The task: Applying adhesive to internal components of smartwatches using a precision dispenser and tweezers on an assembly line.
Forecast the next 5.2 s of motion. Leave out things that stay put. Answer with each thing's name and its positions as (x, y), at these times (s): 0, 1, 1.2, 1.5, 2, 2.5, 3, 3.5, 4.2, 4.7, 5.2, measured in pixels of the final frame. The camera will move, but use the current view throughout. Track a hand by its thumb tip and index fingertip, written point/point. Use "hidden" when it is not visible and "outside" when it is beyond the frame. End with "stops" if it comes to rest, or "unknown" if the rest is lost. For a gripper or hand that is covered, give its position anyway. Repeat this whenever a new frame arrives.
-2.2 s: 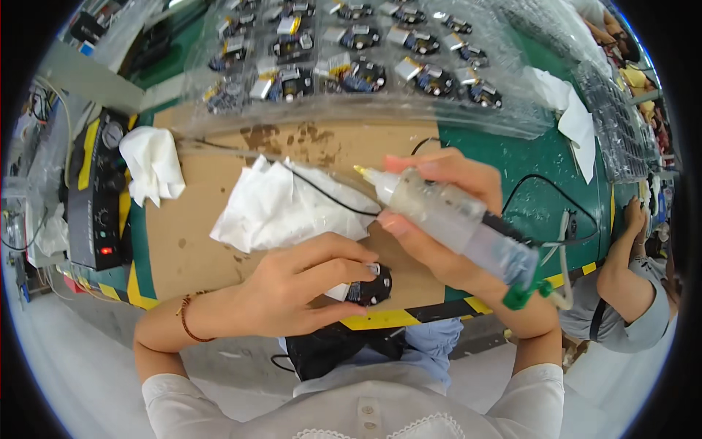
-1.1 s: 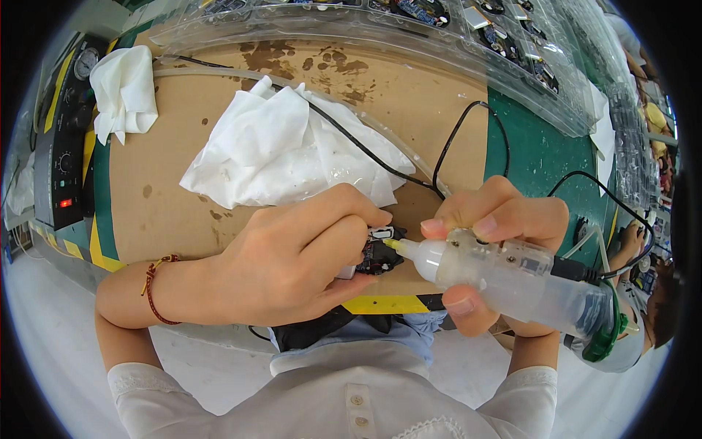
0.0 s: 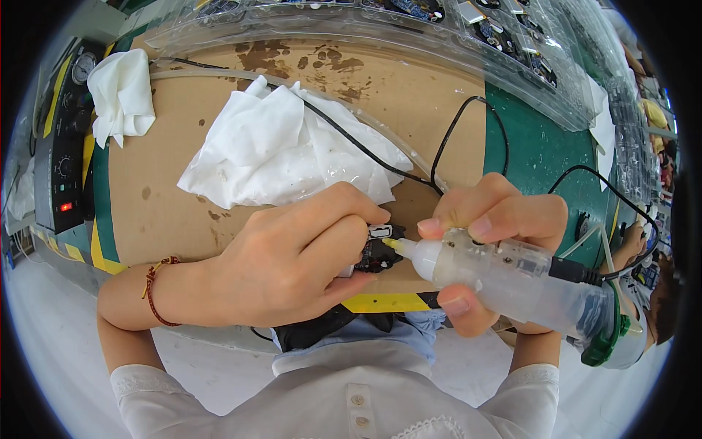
clear adhesive dispenser syringe: (507, 283) (506, 285) (506, 285) (505, 286) (505, 286) (520, 267) (519, 269) (525, 268) (528, 268) (528, 269) (491, 221)
black smartwatch module with battery: (375, 248) (376, 249) (376, 249) (375, 249) (375, 249) (376, 248) (377, 248) (378, 248) (376, 247) (376, 248) (389, 229)
left hand: (370, 272)/(327, 263) (368, 274)/(331, 260) (369, 274)/(332, 258) (370, 273)/(334, 257) (370, 272)/(332, 259) (364, 269)/(330, 261) (365, 269)/(329, 262) (365, 268)/(331, 262) (362, 267)/(327, 261) (360, 264)/(328, 260) (365, 246)/(359, 229)
right hand: (414, 312)/(488, 229) (410, 316)/(485, 233) (410, 317)/(485, 233) (410, 321)/(483, 237) (413, 320)/(485, 238) (440, 295)/(499, 209) (432, 295)/(496, 210) (441, 295)/(507, 212) (452, 294)/(512, 211) (454, 299)/(513, 215) (430, 194)/(480, 134)

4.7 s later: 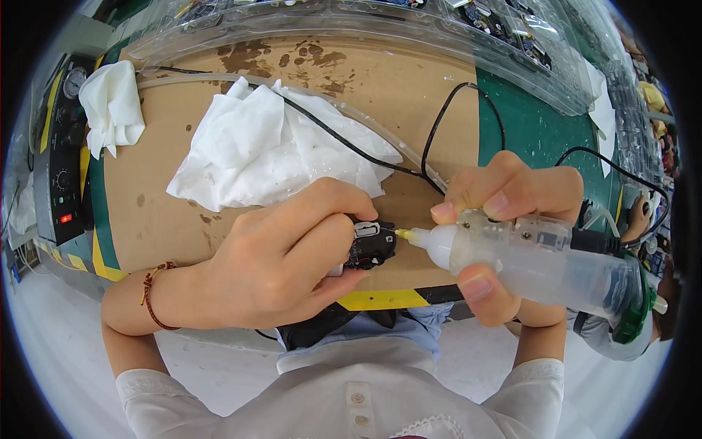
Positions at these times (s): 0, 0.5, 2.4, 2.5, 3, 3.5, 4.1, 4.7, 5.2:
clear adhesive dispenser syringe: (526, 264) (485, 213) (472, 212) (473, 213) (470, 217) (465, 226) (467, 216) (466, 217) (456, 235)
black smartwatch module with battery: (369, 245) (378, 225) (370, 224) stops
left hand: (354, 261)/(318, 259) (355, 244)/(344, 227) (349, 252)/(320, 236) (338, 258)/(321, 235) (339, 254)/(321, 234) (329, 258)/(325, 236) (351, 241)/(327, 227) (338, 258)/(322, 238) (338, 248)/(321, 241)
right hand: (448, 298)/(509, 206) (420, 187)/(466, 120) (407, 189)/(433, 142) (407, 188)/(432, 142) (406, 187)/(429, 152) (399, 190)/(427, 171) (408, 185)/(429, 148) (406, 189)/(423, 159) (392, 190)/(412, 181)

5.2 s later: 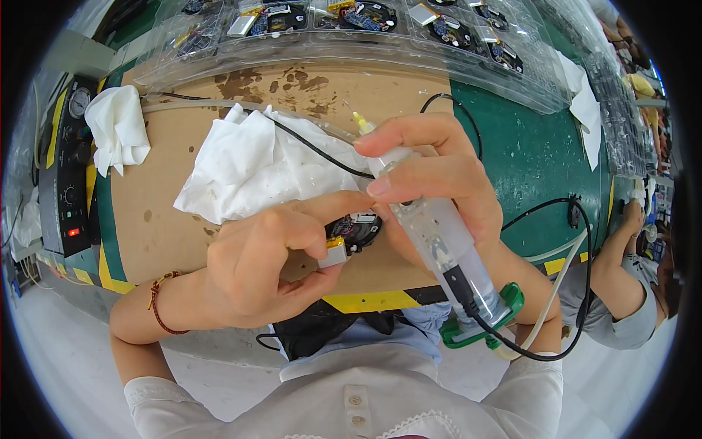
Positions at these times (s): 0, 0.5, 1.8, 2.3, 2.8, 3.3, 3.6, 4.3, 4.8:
clear adhesive dispenser syringe: (430, 233) (439, 221) (424, 226) (421, 235) (435, 218) (427, 211) (411, 204) (432, 183) (438, 178)
black smartwatch module with battery: (353, 230) (354, 224) (346, 228) (351, 233) (355, 229) (288, 15) outside outside outside
left hand: (329, 254)/(311, 246) (333, 246)/(304, 235) (322, 241)/(312, 239) (322, 249)/(309, 247) (329, 259)/(304, 233) (269, 93)/(222, 13) outside outside outside
right hand: (372, 197)/(384, 187) (386, 186)/(399, 166) (386, 190)/(371, 179) (375, 206)/(371, 196) (379, 186)/(387, 168) (365, 209)/(367, 170) (359, 207)/(355, 164) (369, 190)/(374, 135) (379, 185)/(378, 131)

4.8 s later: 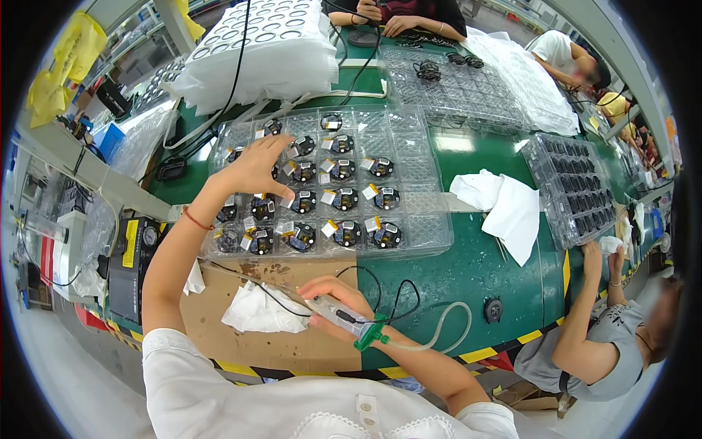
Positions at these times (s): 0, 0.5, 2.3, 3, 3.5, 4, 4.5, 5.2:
black smartwatch module with battery: (303, 146) (303, 146) (303, 146) (303, 146) (309, 122) hidden hidden hidden
clear plastic tray of watch modules: (318, 181) (318, 181) (318, 181) (319, 176) (319, 161) (322, 129) (327, 117) (327, 102)
left hand: (290, 199)/(292, 138) (293, 179)/(296, 160) (274, 193)/(332, 182) (279, 189)/(324, 188) (270, 170)/(323, 164) (276, 107)/(331, 108) (285, 82)/(340, 81) (290, 64)/(337, 60)

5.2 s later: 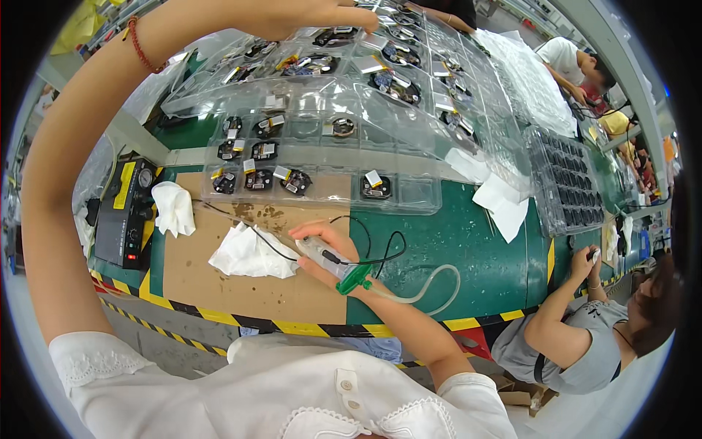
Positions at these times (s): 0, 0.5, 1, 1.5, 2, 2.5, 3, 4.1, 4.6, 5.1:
clear adhesive dispenser syringe: (327, 259) (326, 258) (327, 258) (328, 255) (331, 256) (334, 253) (336, 262) (345, 265) (327, 275) (317, 297)
clear plastic tray of watch modules: (340, 57) (332, 43) (328, 45) (408, 86) (409, 148) stops
black smartwatch module with battery: (224, 182) (224, 182) (224, 182) (224, 182) (224, 182) (224, 182) (222, 185) (276, 302) stops
left hand: (316, 15)/(359, 17) (306, 3)/(349, 2) (304, 9)/(344, 5) (387, 56)/(435, 68) (397, 148)/(433, 157) (228, 174)/(221, 164) (220, 188)/(224, 175) (266, 321)/(285, 294) (272, 318)/(282, 291) (275, 317)/(282, 292)
right hand: (300, 262)/(298, 238) (300, 262)/(297, 240) (300, 262)/(299, 239) (302, 259)/(300, 236) (304, 260)/(302, 238) (305, 258)/(305, 233) (307, 264)/(304, 240) (299, 267)/(326, 234) (306, 276)/(331, 238) (307, 327)/(328, 274)

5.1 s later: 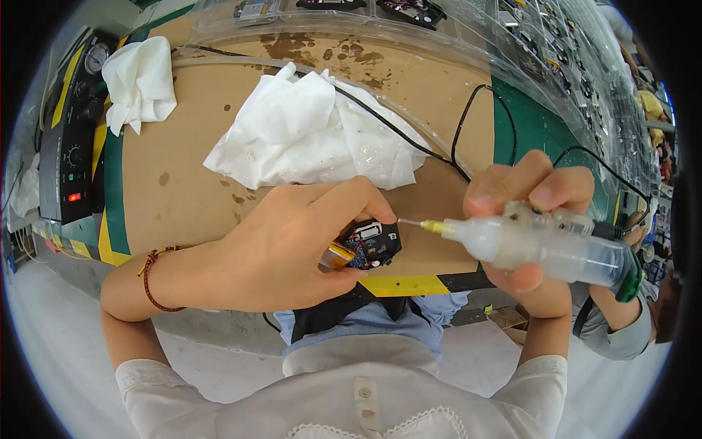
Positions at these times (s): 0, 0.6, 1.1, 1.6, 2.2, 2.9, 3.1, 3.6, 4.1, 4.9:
clear adhesive dispenser syringe: (537, 248) (499, 268) (485, 275) (488, 279) stops
right hand: (521, 322)/(546, 195) (437, 335)/(497, 221) (423, 325)/(477, 231) (429, 334)/(476, 240) stops

